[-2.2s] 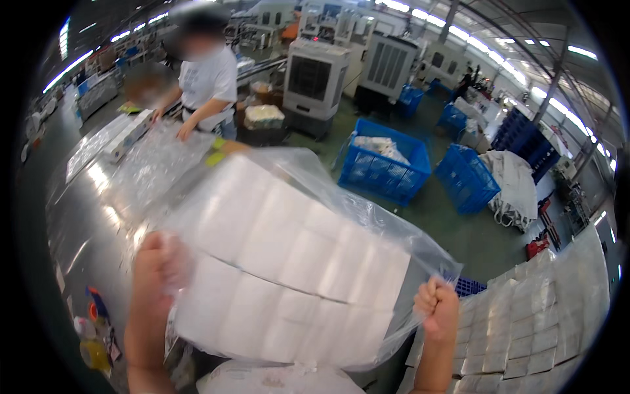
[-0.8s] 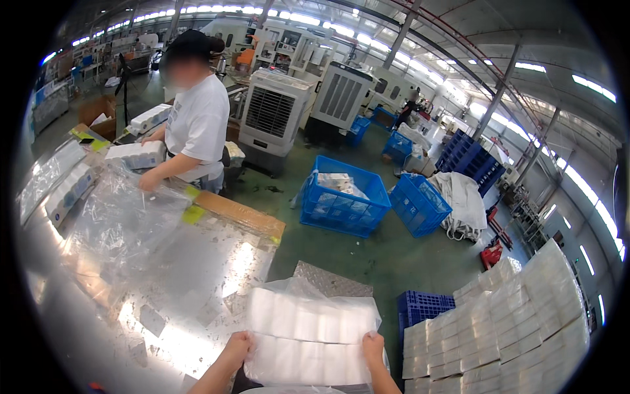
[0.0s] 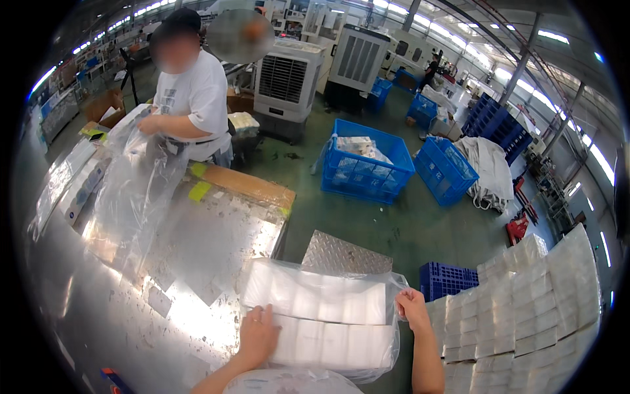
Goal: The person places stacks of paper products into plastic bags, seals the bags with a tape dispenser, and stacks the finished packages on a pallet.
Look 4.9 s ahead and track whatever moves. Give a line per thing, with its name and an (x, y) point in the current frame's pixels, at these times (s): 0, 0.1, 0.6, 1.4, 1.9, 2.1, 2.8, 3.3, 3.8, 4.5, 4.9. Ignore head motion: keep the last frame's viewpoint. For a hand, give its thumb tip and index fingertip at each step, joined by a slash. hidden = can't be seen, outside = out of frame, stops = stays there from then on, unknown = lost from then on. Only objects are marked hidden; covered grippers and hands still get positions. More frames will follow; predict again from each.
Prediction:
clear plastic bag of white paper rolls: (320, 318) (317, 317) (312, 320) (310, 318) (311, 318) (310, 318) (317, 317) (318, 317) (310, 312) (301, 305) (297, 308)
left hand: (276, 330)/(270, 312) (263, 323)/(261, 314) (227, 294)/(229, 293) (194, 280)/(196, 280) (216, 280)/(217, 275) (197, 279)/(197, 274) (297, 367)/(288, 349) (297, 309)/(290, 305) (296, 307)/(295, 302) (304, 337)/(301, 313) (302, 335)/(298, 311)
right hand: (397, 296)/(398, 300) (394, 296)/(396, 300) (433, 285)/(434, 290) (436, 320)/(436, 320) (411, 303)/(408, 302) (439, 306)/(436, 306) (445, 302)/(440, 299) (417, 305)/(422, 308) (321, 360)/(319, 343) (317, 334)/(322, 311) (305, 340)/(305, 320)

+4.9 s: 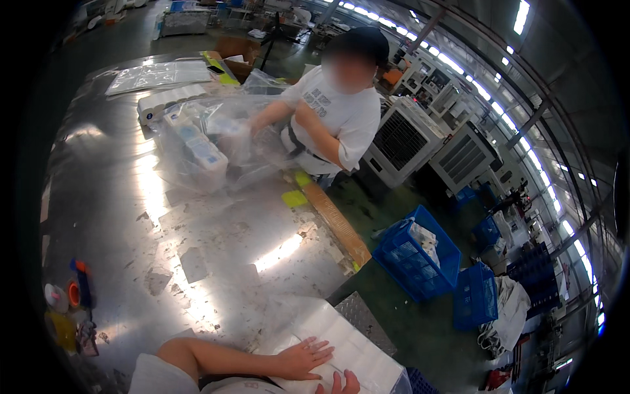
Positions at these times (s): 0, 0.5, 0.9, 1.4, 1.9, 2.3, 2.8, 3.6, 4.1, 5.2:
clear plastic bag of white paper rolls: (333, 355) (336, 356) (328, 352) (332, 356) (329, 351) (314, 351) (315, 345) (321, 354) (327, 354) (327, 355)
blue and orange tape dispenser: (79, 286) (79, 286) (79, 286) (79, 286) (79, 286) (79, 286) (79, 286) (79, 286) (79, 286) (97, 277)
left hand: (319, 377)/(329, 356) (317, 370)/(327, 350) (288, 331)/(287, 309) (313, 343)/(315, 328) (317, 336)/(305, 309) (312, 331)/(304, 309) (315, 330)/(306, 310) (325, 352)/(321, 327) (324, 351)/(320, 325) (114, 296)/(108, 296)
right hand: (320, 382)/(335, 368) (330, 368)/(330, 356) (324, 366)/(326, 353) (324, 369)/(327, 354) (343, 374)/(350, 364) (368, 389)/(373, 380) (378, 379)/(378, 371) (340, 387)/(357, 369) (341, 383)/(357, 364) (274, 372)/(291, 349)

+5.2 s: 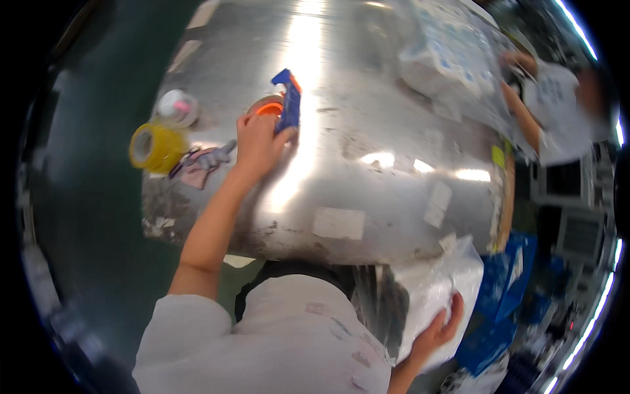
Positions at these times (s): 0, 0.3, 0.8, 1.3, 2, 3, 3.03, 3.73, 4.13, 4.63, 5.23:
clear plastic bag of white paper rolls: (433, 300) (432, 315) stops
blue and orange tape dispenser: (279, 104) (444, 301) (391, 381) (397, 383) (422, 368) (412, 374) (411, 373) (394, 377) (384, 377) (386, 379) (393, 380)
left hand: (291, 135)/(279, 132) (404, 323)/(418, 316) (417, 372)/(407, 369) (427, 373)/(416, 369) (427, 365)/(430, 362) (416, 368)/(414, 369) (415, 368)/(414, 369) (405, 376)/(408, 373) (393, 377)/(401, 372) (393, 376)/(405, 380) (398, 377)/(412, 382)
right hand: (440, 306)/(466, 294) (426, 306)/(450, 291) (366, 371)/(394, 387) (376, 373)/(396, 389) (409, 371)/(418, 375) (404, 380)/(407, 384) (402, 379)/(407, 382) (385, 383)/(395, 372) (375, 370)/(387, 368) (381, 382)/(383, 367) (388, 388)/(389, 368)

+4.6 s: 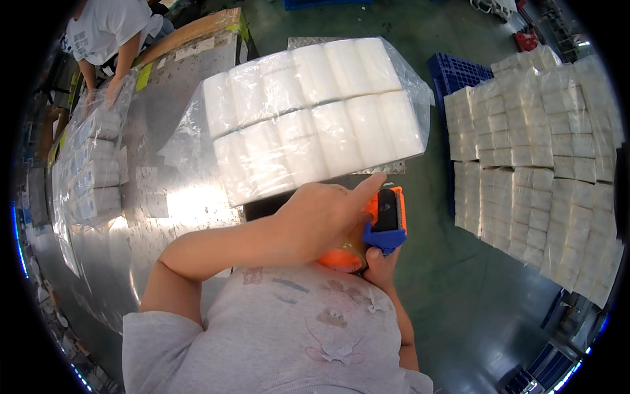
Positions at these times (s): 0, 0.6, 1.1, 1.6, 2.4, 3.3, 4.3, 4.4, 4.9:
clear plastic bag of white paper rolls: (313, 113) (313, 113) (313, 113) (313, 113) (316, 117) (309, 123) stops
blue and orange tape dispenser: (369, 229) (360, 231) (360, 233) (393, 246) (382, 188) (390, 200) (389, 223) (400, 252) (445, 173)
left hand: (360, 221)/(380, 189) (348, 229)/(372, 192) (342, 214)/(340, 216) (305, 6)/(302, 15) (344, 48)/(321, 55) (365, 57)/(339, 70) (382, 182)/(393, 186) (362, 190)/(375, 182) (397, 202)/(408, 186)
right hand: (363, 248)/(368, 209) (367, 248)/(360, 210) (359, 247)/(369, 213) (368, 257)/(410, 231) (371, 207)/(400, 176) (372, 212)/(405, 195) (380, 216)/(385, 209) (387, 232)/(392, 221) (441, 179)/(467, 175)

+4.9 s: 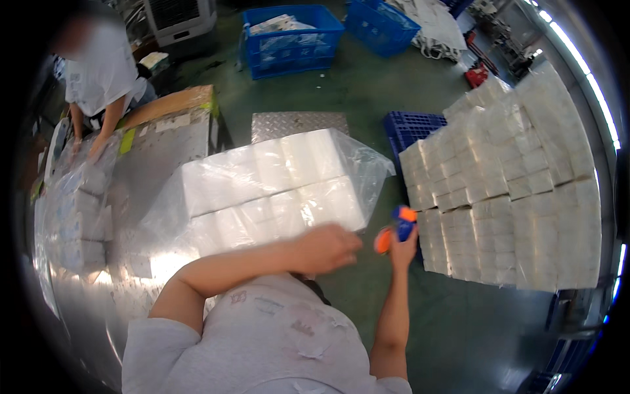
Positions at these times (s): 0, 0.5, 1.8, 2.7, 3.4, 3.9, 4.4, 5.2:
blue and orange tape dispenser: (398, 229) (323, 201) (330, 278) (332, 277) (379, 230) (413, 191) (364, 195) (358, 202)
left hand: (349, 259)/(357, 245) (297, 135)/(310, 175) (235, 145)/(233, 131) (321, 271)/(327, 268) (337, 267)/(351, 250) (331, 192)/(328, 163) (321, 185)/(318, 158) (317, 185)/(313, 160)
right hand: (394, 234)/(419, 227) (320, 221)/(351, 182) (329, 302)/(337, 274) (329, 290)/(336, 264) (378, 270)/(382, 265) (386, 208)/(385, 199) (375, 200)/(368, 193) (373, 202)/(366, 195)

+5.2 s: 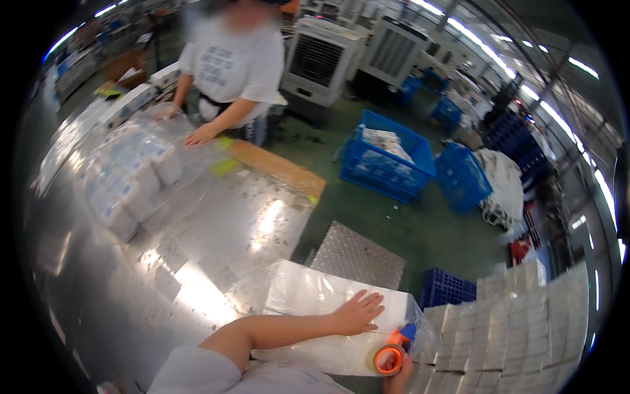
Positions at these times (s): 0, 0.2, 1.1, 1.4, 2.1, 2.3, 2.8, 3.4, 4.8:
clear plastic bag of white paper rolls: (335, 317) (335, 317) (335, 317) (335, 317) (335, 317) (335, 317) (330, 321) (328, 328) (321, 318)
blue and orange tape dispenser: (394, 351) (392, 350) hidden hidden (448, 361) (425, 357) (430, 309) (418, 293) (424, 299)
left hand: (373, 327)/(381, 307) (373, 327)/(381, 308) (380, 328)/(386, 309) (383, 328)/(391, 307) (371, 328)/(379, 310) (371, 328)/(378, 309) (395, 350)/(402, 330) (380, 339)/(390, 331) (368, 358)/(375, 345)
right hand: (407, 356)/(402, 348) (405, 359)/(401, 352) (385, 346)/(385, 343) (400, 346)/(405, 338) (447, 359)/(443, 351) (425, 354)/(415, 350) (420, 311)/(414, 304) (415, 297)/(401, 288) (417, 303)/(410, 302)

